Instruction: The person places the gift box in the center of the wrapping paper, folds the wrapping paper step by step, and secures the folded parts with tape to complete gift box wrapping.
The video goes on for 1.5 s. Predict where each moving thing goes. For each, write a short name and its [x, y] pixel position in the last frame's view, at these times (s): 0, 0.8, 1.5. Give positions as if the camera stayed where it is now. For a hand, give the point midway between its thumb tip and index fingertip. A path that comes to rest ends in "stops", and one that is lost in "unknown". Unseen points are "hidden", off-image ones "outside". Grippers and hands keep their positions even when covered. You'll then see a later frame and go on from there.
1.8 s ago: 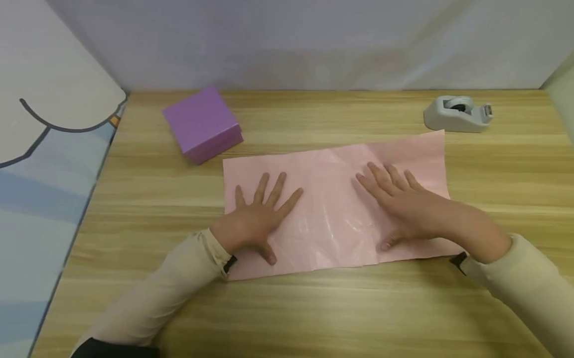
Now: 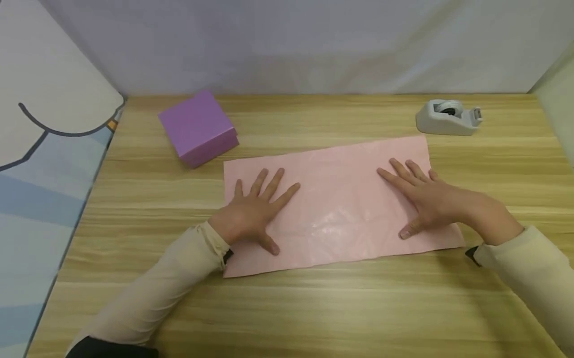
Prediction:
right hand: [377, 199] [375, 203] [365, 207]

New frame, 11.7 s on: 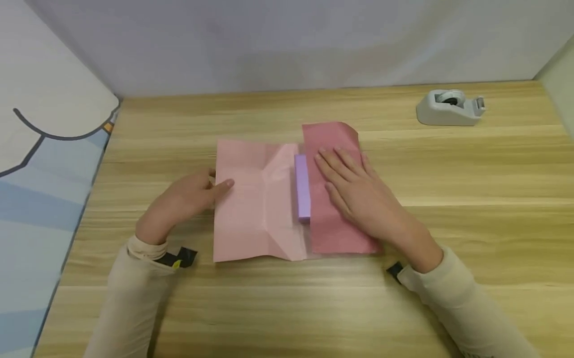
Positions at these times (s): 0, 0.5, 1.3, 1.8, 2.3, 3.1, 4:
pink wrapping paper: [316, 197] [314, 195] [330, 191] [331, 190] [324, 190] [323, 192] [321, 193]
left hand: [228, 176] [244, 172] [314, 162] [296, 169] [303, 168] [324, 176] [336, 177]

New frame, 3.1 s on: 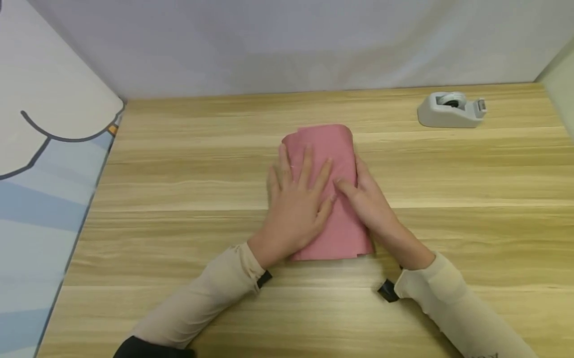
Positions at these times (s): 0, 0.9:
right hand: [339, 163] [341, 189]

